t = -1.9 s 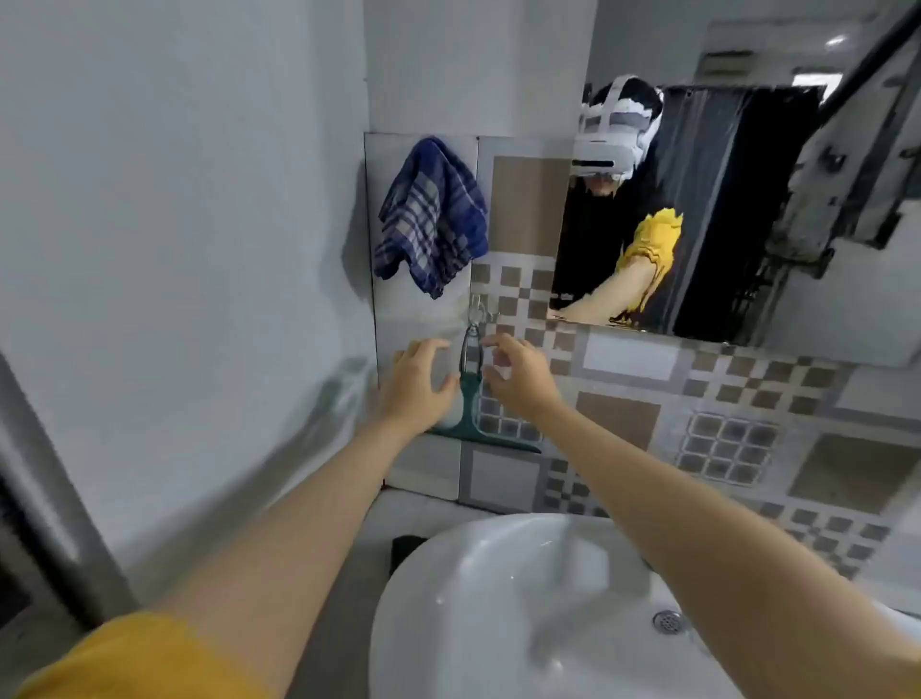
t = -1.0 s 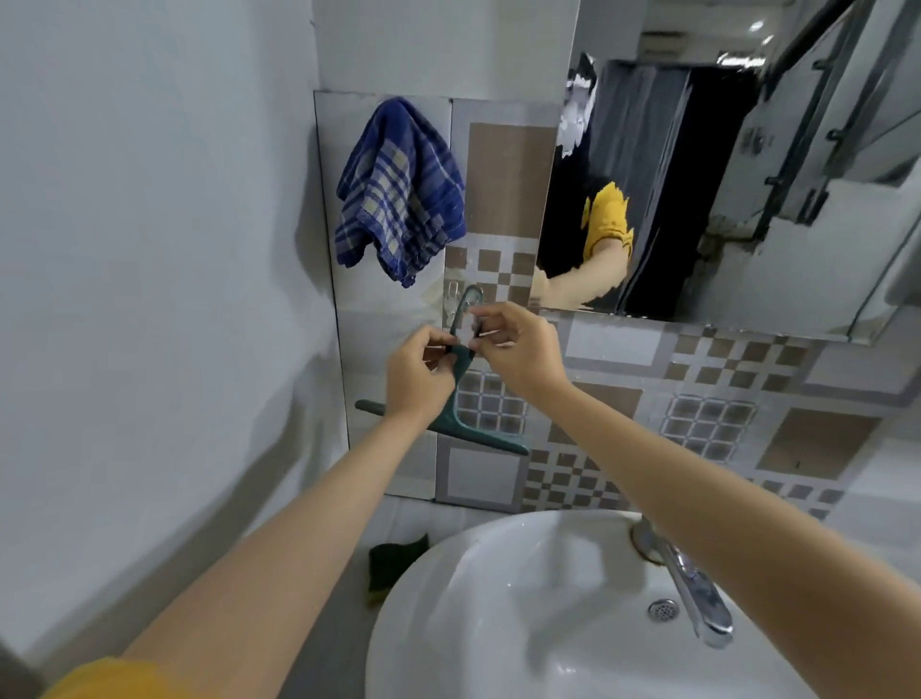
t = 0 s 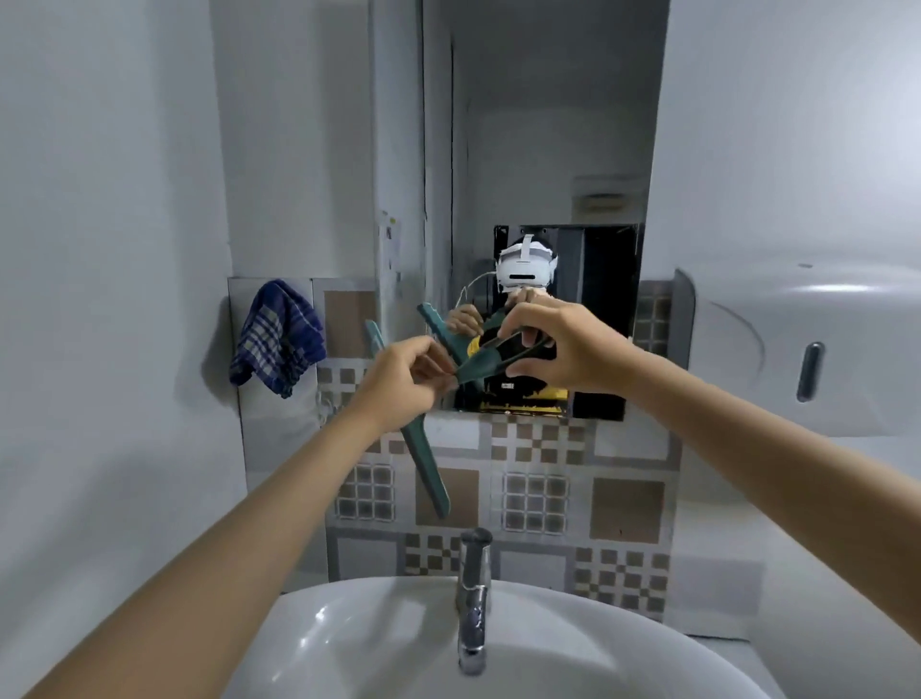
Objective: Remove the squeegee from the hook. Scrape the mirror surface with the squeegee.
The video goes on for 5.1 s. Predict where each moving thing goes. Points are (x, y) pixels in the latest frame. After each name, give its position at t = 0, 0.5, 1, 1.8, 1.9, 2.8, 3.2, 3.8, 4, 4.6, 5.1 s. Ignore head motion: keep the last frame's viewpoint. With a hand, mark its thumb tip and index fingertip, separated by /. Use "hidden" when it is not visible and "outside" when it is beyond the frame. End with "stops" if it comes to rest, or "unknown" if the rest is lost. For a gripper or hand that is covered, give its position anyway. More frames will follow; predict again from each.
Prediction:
teal squeegee: (439, 386) (470, 336) (478, 167) (384, 74) (384, 75) (488, 65) (602, 47) (588, 87) (554, 109) (411, 139) (384, 157)
left hand: (453, 384)/(453, 372) (484, 337)/(488, 327) (426, 235)/(404, 192) (389, 272)/(376, 204) (389, 273)/(375, 205) (382, 269)/(376, 205) (386, 265)/(377, 206) (380, 273)/(376, 215) (387, 268)/(378, 208) (384, 268)/(373, 213) (384, 306)/(371, 239)
right hand: (505, 373)/(499, 341) (523, 333)/(510, 312) (516, 171)/(517, 154) (413, 64)/(408, 45) (415, 65)/(411, 46) (530, 63)/(526, 43) (648, 52)/(655, 41) (600, 102)/(611, 101) (563, 122)/(575, 124) (414, 153)/(426, 158) (394, 187)/(410, 184)

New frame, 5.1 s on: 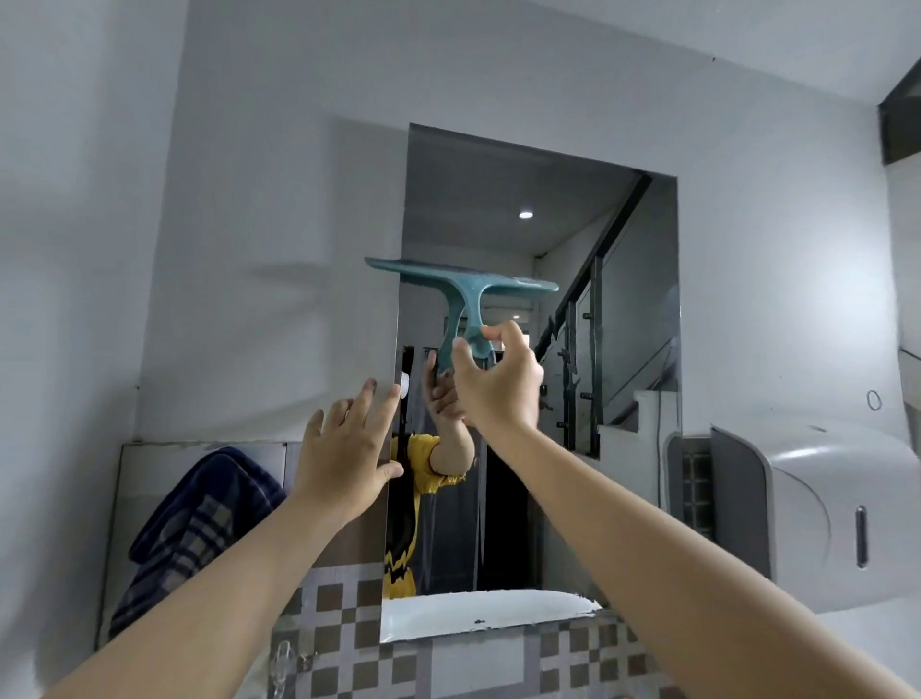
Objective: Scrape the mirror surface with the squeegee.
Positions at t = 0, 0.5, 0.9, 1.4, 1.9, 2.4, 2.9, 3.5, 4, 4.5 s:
teal squeegee: (472, 300) (562, 324) (626, 328) (649, 355) (636, 353) (562, 382) (479, 390) (523, 395) (638, 399) (673, 422)
left hand: (399, 481)/(390, 389) (397, 475)/(391, 388) (396, 475)/(389, 390) (389, 481)/(388, 396) (400, 519)/(393, 428) (387, 544)/(382, 435) (394, 542)/(385, 438) (397, 564)/(386, 471) (396, 568)/(386, 468) (390, 583)/(386, 472)
right hand: (462, 334)/(478, 331) (593, 359)/(597, 335) (657, 366)/(660, 349) (663, 392)/(672, 382) (632, 371)/(644, 375) (541, 388)/(557, 401) (454, 418)/(475, 422) (540, 440)/(552, 414) (674, 441)/(674, 416) (700, 474)/(705, 451)

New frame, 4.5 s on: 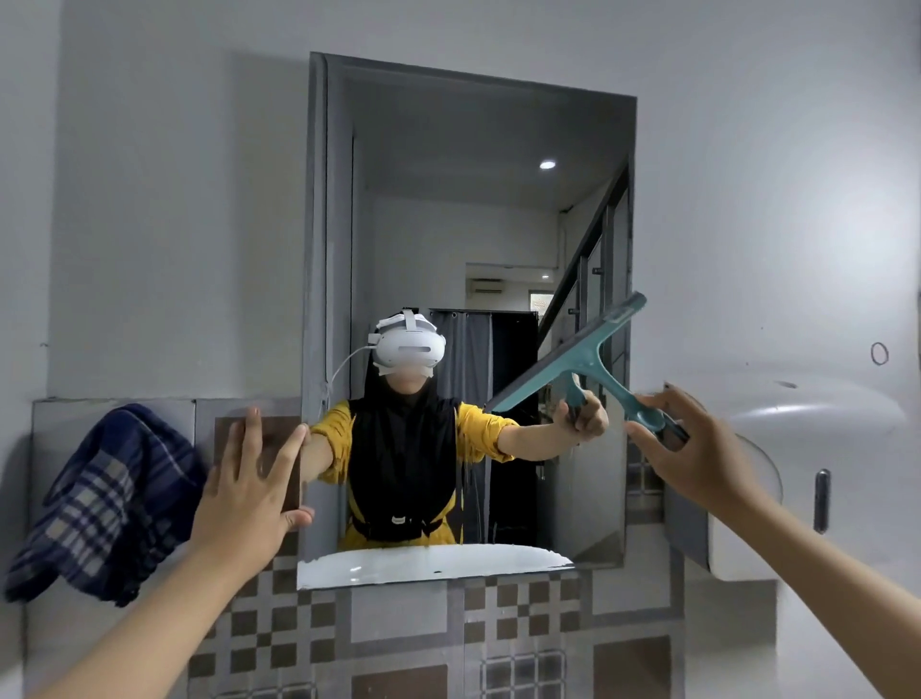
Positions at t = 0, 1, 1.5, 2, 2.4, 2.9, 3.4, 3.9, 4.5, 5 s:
teal squeegee: (604, 378) (488, 426) (350, 445) (436, 464) (513, 483) (577, 502) (577, 532) (554, 553) (540, 577) (482, 603)
left hand: (308, 535)/(302, 429) (322, 503)/(296, 427) (304, 585)/(299, 483) (308, 580)/(296, 487) stops
right hand: (629, 433)/(637, 409) (457, 435)/(474, 450) (319, 493)/(335, 493) (451, 526)/(466, 490) (538, 539)/(546, 502) (603, 563)/(613, 526) (583, 596)/(597, 583) (549, 599)/(558, 610) (534, 623)/(545, 628) (467, 633)/(474, 646)

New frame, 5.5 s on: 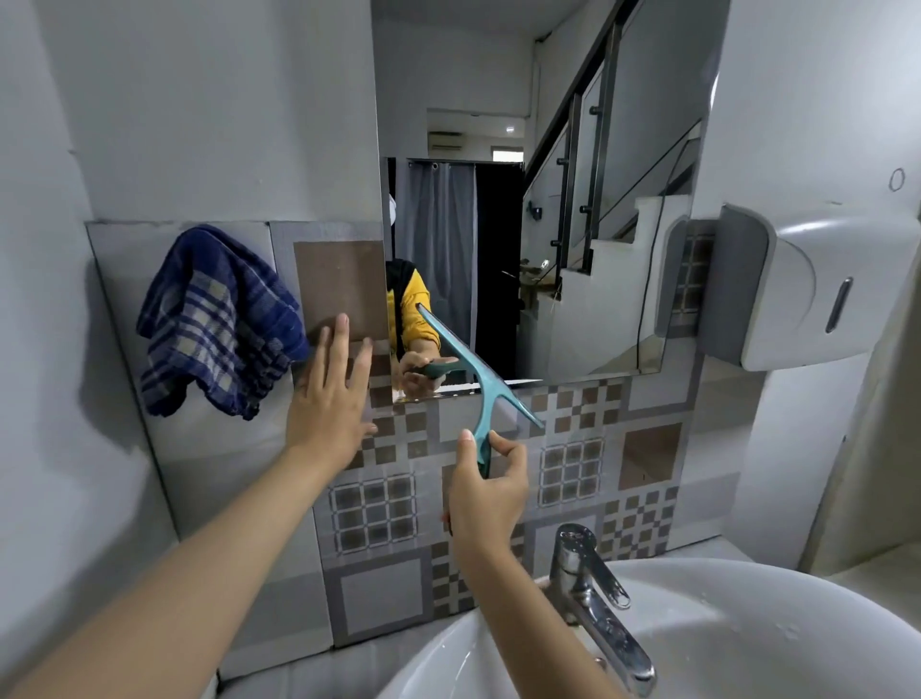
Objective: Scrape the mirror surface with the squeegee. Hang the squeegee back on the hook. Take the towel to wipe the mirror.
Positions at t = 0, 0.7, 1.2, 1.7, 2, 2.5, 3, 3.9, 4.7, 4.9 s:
teal squeegee: (488, 405) (481, 427) (495, 453) (444, 521) (428, 536) (365, 541) (301, 562) (323, 522) stops
blue plaid towel: (219, 320) (219, 320) (219, 320) (219, 320) (219, 320) (219, 320) (219, 320) (219, 320) (221, 307) (203, 283)
left hand: (374, 432)/(364, 338) (360, 438)/(357, 346) (361, 427)/(357, 342) (445, 509)/(451, 471) (422, 543)/(429, 530) (369, 548)/(378, 521) (312, 571)/(304, 529) (218, 382)/(213, 366) (154, 204)/(179, 200) (157, 179)/(159, 155)
right hand: (468, 431)/(479, 440) (468, 478)/(481, 479) (485, 507)/(497, 503) (496, 571)/(485, 520) (498, 546)/(501, 504) (404, 478)/(409, 393) (318, 499)/(322, 418) (298, 362)/(304, 337) (215, 239)/(202, 207) (188, 209)/(173, 162)

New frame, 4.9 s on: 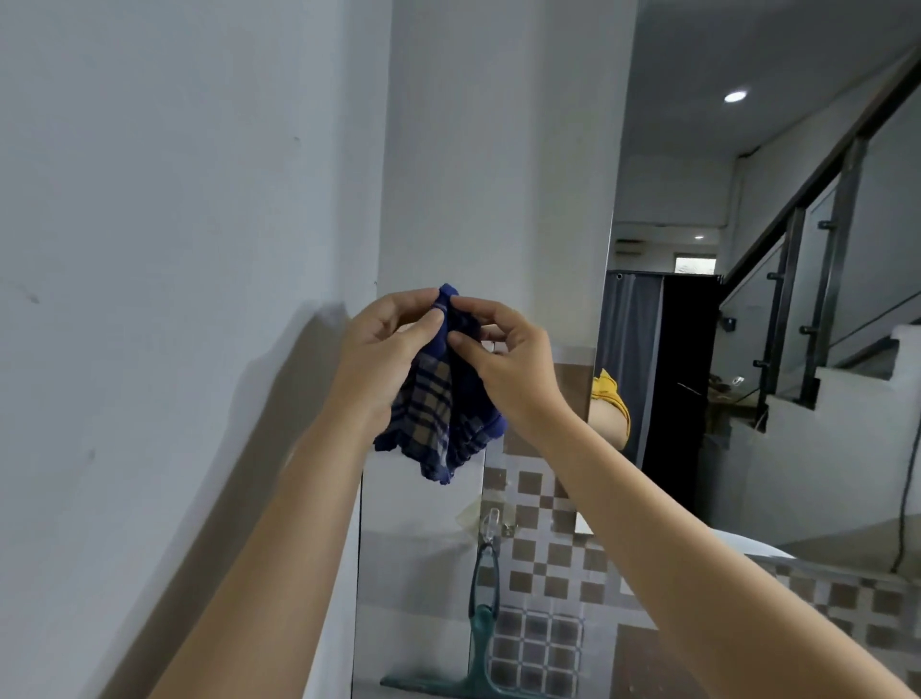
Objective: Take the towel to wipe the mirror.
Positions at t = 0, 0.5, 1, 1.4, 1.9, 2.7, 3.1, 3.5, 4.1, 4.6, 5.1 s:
blue plaid towel: (439, 389) (539, 450) (857, 438) outside outside (693, 30) (829, 46) outside (795, 124) (683, 173) (895, 176)
left hand: (437, 315)/(442, 296) (566, 330)/(586, 302) (848, 305)/(904, 287) (839, 205)/(849, 188) (688, 323)/(644, 210) (667, 330)/(640, 204) (655, 351)/(628, 225) (664, 336)/(643, 210) (651, 341)/(630, 245) (614, 388)/(627, 269) (612, 390)/(624, 267)
right hand: (450, 335)/(450, 302) (596, 376)/(596, 321) outside outside outside (632, 31)/outside (767, 65)/(754, 0) outside (738, 109)/(782, 34) (639, 197)/(614, 146) (822, 191)/(822, 125)

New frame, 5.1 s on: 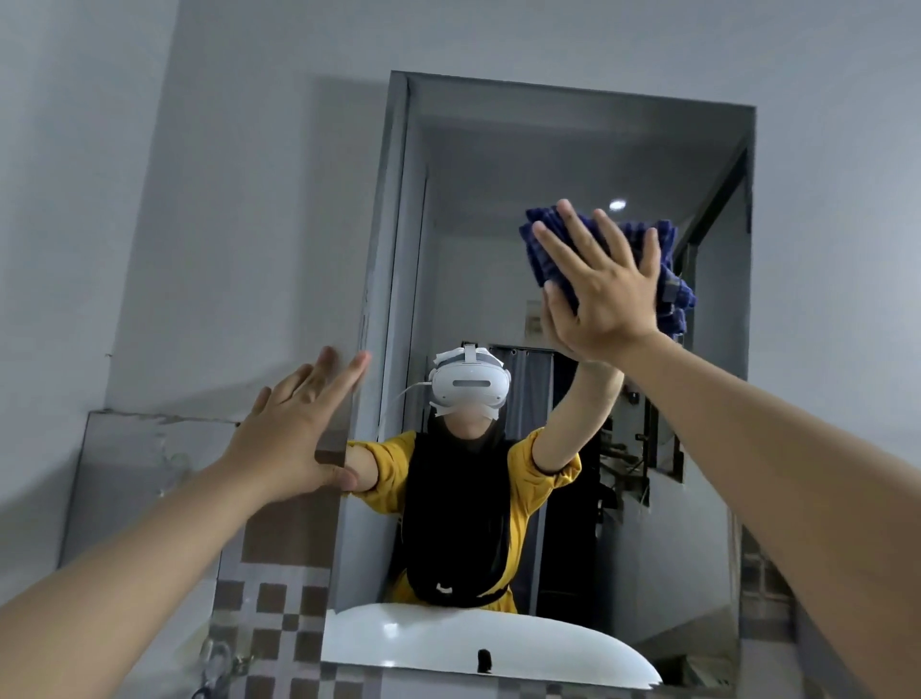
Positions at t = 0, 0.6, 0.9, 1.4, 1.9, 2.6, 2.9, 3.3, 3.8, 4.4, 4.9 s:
blue plaid towel: (607, 274) (732, 334) (632, 343) (430, 310) (513, 365) (710, 409) (606, 434) (426, 418) (540, 458) (701, 491) (468, 483)
left hand: (363, 481)/(360, 347) (361, 481)/(355, 347) (370, 472)/(363, 345) (350, 539)/(341, 419) (349, 540)/(339, 434) (343, 538)/(341, 443) (355, 563)/(346, 476) (351, 564)/(336, 488) (347, 563)/(339, 491) (348, 562)/(339, 491) (340, 614)/(344, 539)
right hand: (548, 283)/(541, 226) (674, 312)/(709, 262) (576, 315)/(609, 264) (367, 310)/(370, 258) (460, 385)/(436, 334) (662, 378)/(694, 333) (545, 415)/(568, 365) (371, 422)/(367, 369) (485, 482)/(461, 432) (645, 463)/(669, 412) (408, 477)/(411, 424)

